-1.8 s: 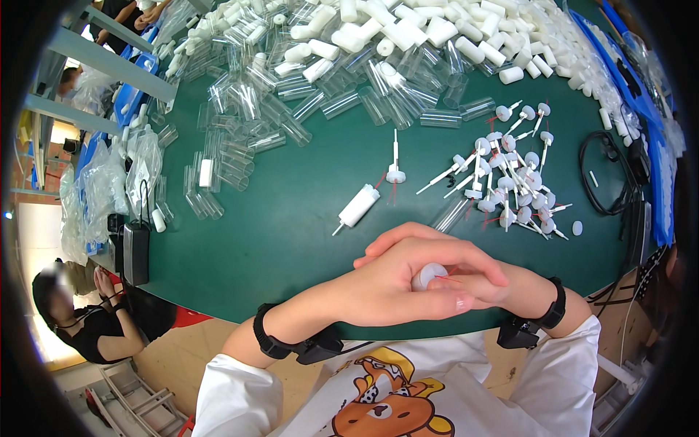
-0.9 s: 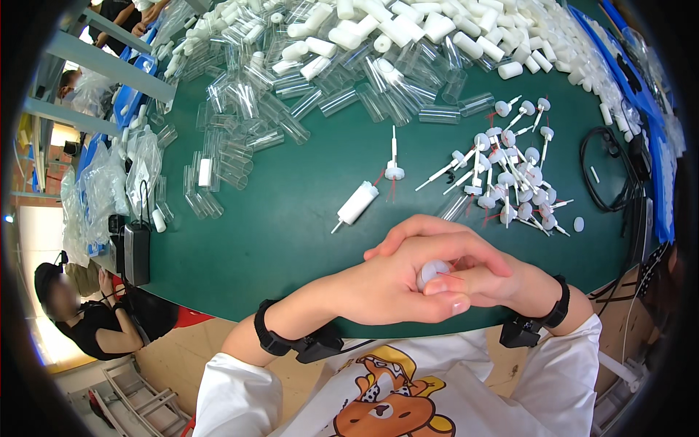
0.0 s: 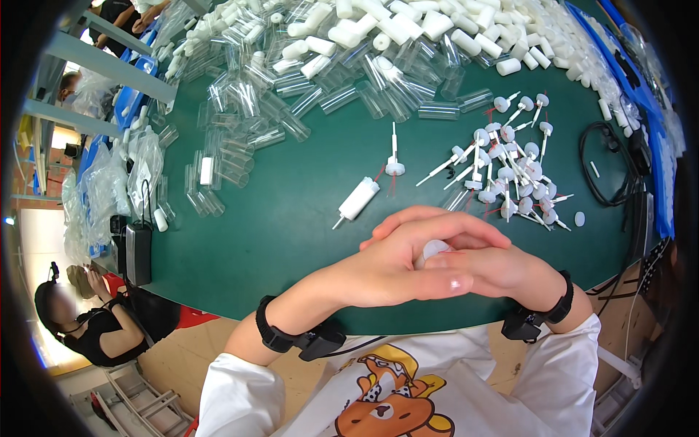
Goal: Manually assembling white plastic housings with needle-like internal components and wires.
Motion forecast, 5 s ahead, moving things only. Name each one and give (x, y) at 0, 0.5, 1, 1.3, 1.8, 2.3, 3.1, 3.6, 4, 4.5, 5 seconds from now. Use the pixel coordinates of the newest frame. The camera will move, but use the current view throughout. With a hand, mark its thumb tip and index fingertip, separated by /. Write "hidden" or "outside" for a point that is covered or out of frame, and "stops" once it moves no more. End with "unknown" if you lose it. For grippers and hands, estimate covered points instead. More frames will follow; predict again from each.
white cylinder assembly with cap and red wires: (434, 253) (399, 240) (366, 201) (370, 204) (412, 251) (421, 384) (430, 355) (421, 339) (414, 345) (424, 340) (428, 338)
left hand: (469, 280)/(496, 241) (419, 194)/(405, 251) (357, 140)/(371, 220) (356, 140)/(375, 223) (390, 191)/(492, 203) (427, 375)/(469, 340) (394, 355)/(415, 328) (429, 369)/(428, 323) (428, 374)/(434, 325) (432, 372)/(435, 320) (444, 367)/(445, 323)
right hand: (427, 259)/(389, 235) (428, 304)/(410, 223) outside outside outside (404, 388)/(428, 369) (410, 361)/(406, 353) (400, 347)/(415, 357) (398, 354)/(401, 364) (401, 355)/(421, 360) (409, 354)/(428, 357)

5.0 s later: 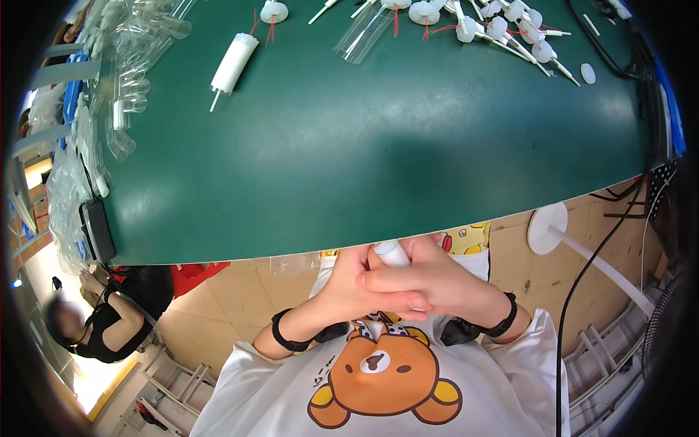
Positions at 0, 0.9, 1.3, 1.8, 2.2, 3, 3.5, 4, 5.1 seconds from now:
white cylinder assembly with cap and red wires: (392, 255) (404, 258) (392, 254) (387, 258) (389, 254) (369, 266) (374, 268) (407, 318) (413, 302)
left hand: (424, 299)/(419, 231) (441, 280)/(425, 239) (423, 298)/(417, 237) (404, 298)/(411, 238) (417, 292)/(418, 232) (384, 308)/(398, 235) (389, 307)/(423, 255) (397, 351)/(436, 271) (395, 309)/(411, 270)
right hand: (364, 282)/(395, 285) (393, 284)/(395, 286) (376, 273)/(371, 277) (347, 269)/(358, 269) (350, 264)/(362, 265) (336, 269)/(340, 258) (348, 284)/(357, 268) (397, 342)/(401, 279) (401, 321)/(416, 272)

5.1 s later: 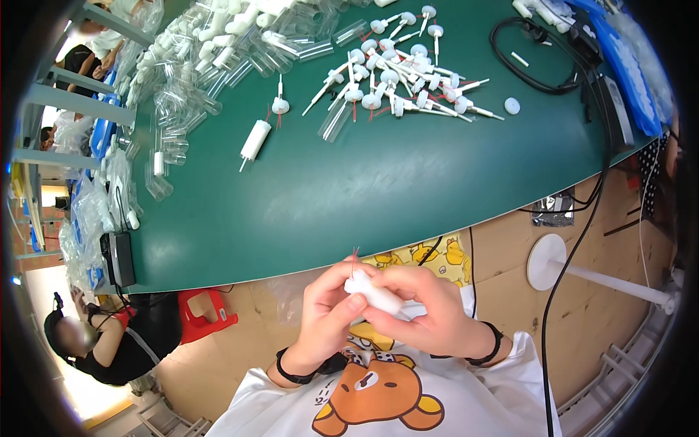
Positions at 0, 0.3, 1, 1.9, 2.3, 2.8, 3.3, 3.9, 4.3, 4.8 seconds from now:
white cylinder assembly with cap and red wires: (375, 295) (374, 292) (243, 212) (217, 202) stops
white cylindrical housing: hidden hidden hidden hidden hidden hidden (283, 21) (348, 250) (341, 255) (352, 243)
needle insert with round cap and red wires: hidden hidden hidden hidden hidden hidden hidden (380, 289) (398, 259) (365, 258)
left hand: (362, 301)/(375, 276) (362, 290)/(374, 268) (230, 234)/(249, 207) (264, 238)/(262, 219) (280, 240)/(272, 224) (305, 236)/(292, 223) (285, 243)/(286, 221) (344, 259)/(352, 236) (344, 266)/(333, 234) (358, 256)/(350, 221)
right hand: (369, 315)/(371, 268) (368, 306)/(365, 262) (472, 139)/(473, 110) outside outside outside (299, 12)/(289, 14) (377, 298)/(360, 278) (392, 274)/(390, 245) (357, 273)/(352, 245)

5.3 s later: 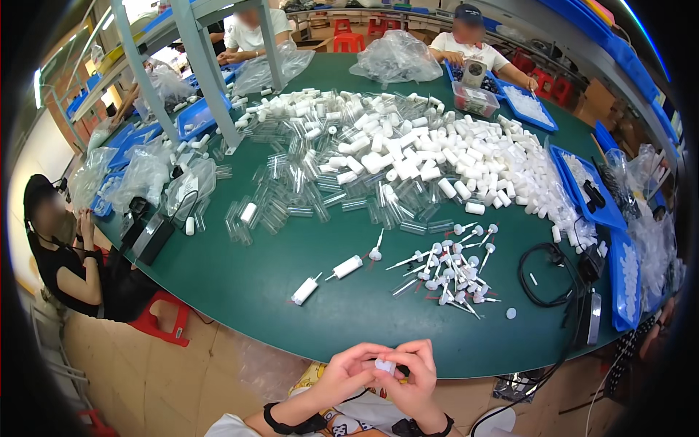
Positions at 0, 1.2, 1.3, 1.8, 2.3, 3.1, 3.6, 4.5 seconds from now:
white cylindrical housing: (380, 365) (387, 368) (383, 365) (414, 338) (399, 339) (403, 349) (410, 377) (398, 403)
needle insert with round cap and red wires: (388, 367) (397, 361) (396, 359) (426, 327) (408, 333) (420, 349) (430, 374) (416, 397)
clear plastic tube: hidden hidden hidden hidden hidden (290, 332) (381, 379) (391, 404)
left hand: (379, 370)/(391, 351) (386, 371)/(383, 355) (387, 372)/(382, 357) (319, 306)/(321, 297) (262, 268)/(246, 246) (303, 331)/(298, 314) (370, 381)/(380, 363) (385, 415)/(388, 413)
right hand: (375, 369)/(386, 356) (399, 364)/(406, 356) (397, 362)/(405, 353) (415, 336)/(416, 327) (396, 344)/(402, 331) (397, 360)/(405, 339) (401, 386)/(411, 367) (390, 413)/(396, 393)

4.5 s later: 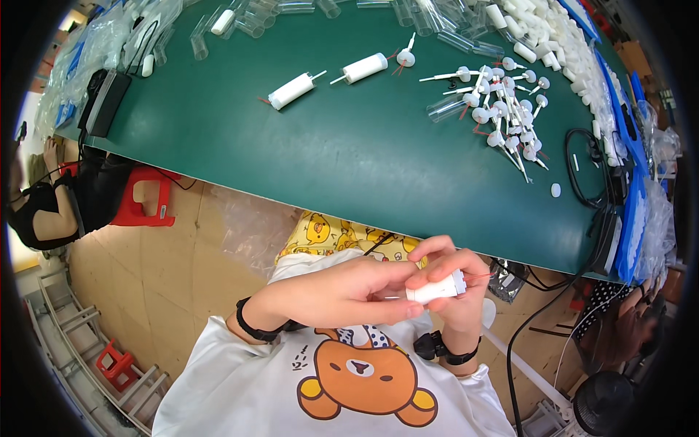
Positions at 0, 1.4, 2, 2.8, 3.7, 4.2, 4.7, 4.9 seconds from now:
white cylindrical housing: (433, 290) (427, 249) (414, 258) (400, 268) (393, 261) (397, 257) (389, 255) (386, 255)
needle insert with round cap and red wires: (459, 283) (434, 241) (419, 250) (403, 260) (395, 254) (398, 252) (391, 246) (389, 244)
clear plastic tube: (422, 292) (426, 251) (414, 260) (400, 270) (393, 262) (397, 257) (389, 256) (386, 256)
left hand: (414, 310)/(414, 304) (421, 251)/(424, 265) (416, 248)/(436, 248) (415, 271)/(427, 268) (406, 265)/(399, 274) (414, 253)/(410, 273) (396, 254)/(400, 267) (390, 246)/(397, 265)
right hand: (419, 306)/(430, 274) (426, 255)/(440, 239) (416, 281)/(425, 253) (402, 286)/(392, 252) (371, 274)/(373, 246) (382, 270)/(374, 256) (383, 274)/(378, 235) (390, 277)/(387, 229)

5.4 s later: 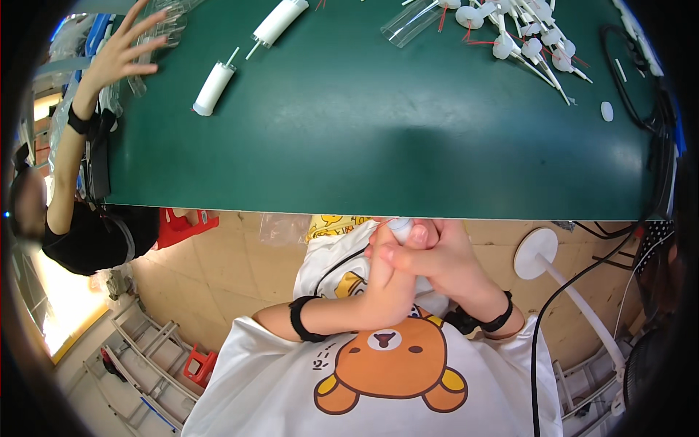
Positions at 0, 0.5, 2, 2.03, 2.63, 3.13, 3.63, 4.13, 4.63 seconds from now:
white cylindrical housing: (400, 232) (384, 240) (389, 232) (389, 231) (405, 236) (360, 286) (327, 264) (271, 97) (268, 79)
needle insert with round cap and red wires: (400, 223) (384, 220) (392, 222) (393, 222) (410, 228) (376, 274) (342, 258) (298, 98) (293, 82)
clear plastic tube: (400, 233) (384, 241) (389, 233) (389, 233) (405, 238) (358, 288) (326, 265) (268, 97) (265, 79)
left hand: (420, 229)/(420, 239) (396, 230)/(414, 248) (406, 227)/(396, 257) (407, 227)/(397, 257) (420, 242)/(413, 263) (370, 286)/(370, 303) (328, 265)/(369, 268) (315, 250)/(358, 239) (334, 259)/(372, 246)
right hand: (387, 253)/(382, 215) (370, 269)/(377, 214) (355, 254)/(365, 224) (356, 254)/(364, 223) (386, 262)/(387, 218) (378, 291)/(366, 257) (347, 269)/(342, 237) (334, 153)/(338, 78) (412, 96)/(415, 52)

